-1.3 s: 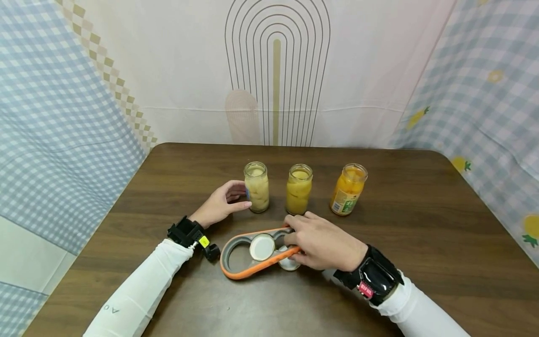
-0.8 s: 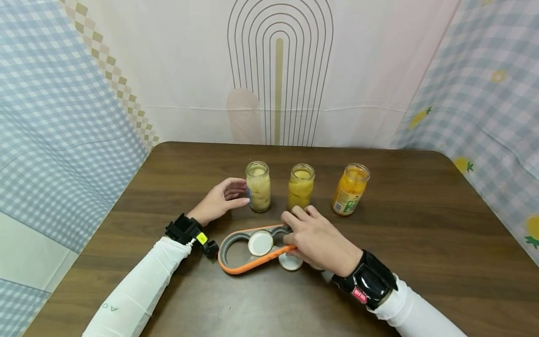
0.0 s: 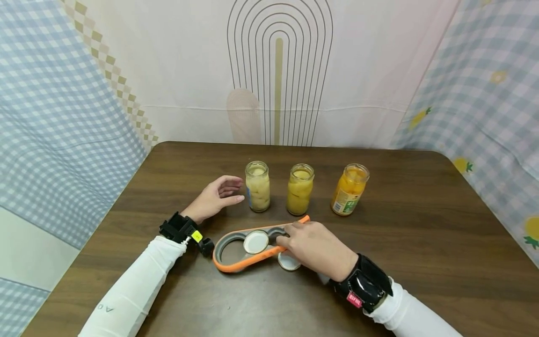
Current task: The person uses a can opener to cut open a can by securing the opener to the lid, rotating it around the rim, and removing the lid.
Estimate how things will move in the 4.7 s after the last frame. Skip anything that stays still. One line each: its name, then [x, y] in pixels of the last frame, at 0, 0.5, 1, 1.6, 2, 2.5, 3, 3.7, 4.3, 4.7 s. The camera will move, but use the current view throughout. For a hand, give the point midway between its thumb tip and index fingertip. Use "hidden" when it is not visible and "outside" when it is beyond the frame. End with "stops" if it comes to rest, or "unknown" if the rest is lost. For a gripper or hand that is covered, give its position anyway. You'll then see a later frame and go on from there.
white round jar lid: [256, 242] [254, 246] [254, 247] [254, 248] [254, 247] [252, 247] [252, 247] [252, 262] stops
right hand: [286, 246] [283, 254] [282, 258] [282, 260] [283, 262] [281, 265] [280, 266] [279, 265] [279, 259] [290, 251]

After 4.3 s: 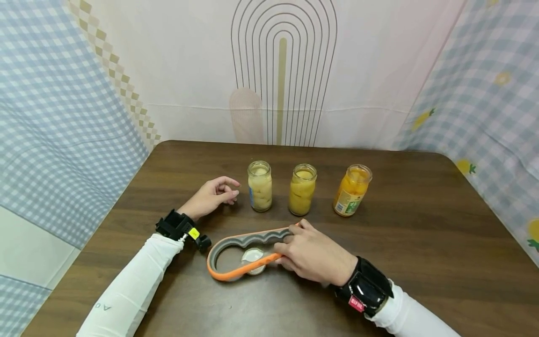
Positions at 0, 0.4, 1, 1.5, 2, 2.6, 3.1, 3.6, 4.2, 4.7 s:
orange and gray jar opener: [258, 251] [266, 244] [289, 243] [314, 242] [344, 239] [374, 240] [391, 244] stops
right hand: [282, 259] [293, 252] [316, 253] [337, 255] [365, 255] [395, 255] [410, 259] [413, 265] [406, 261] [374, 244]

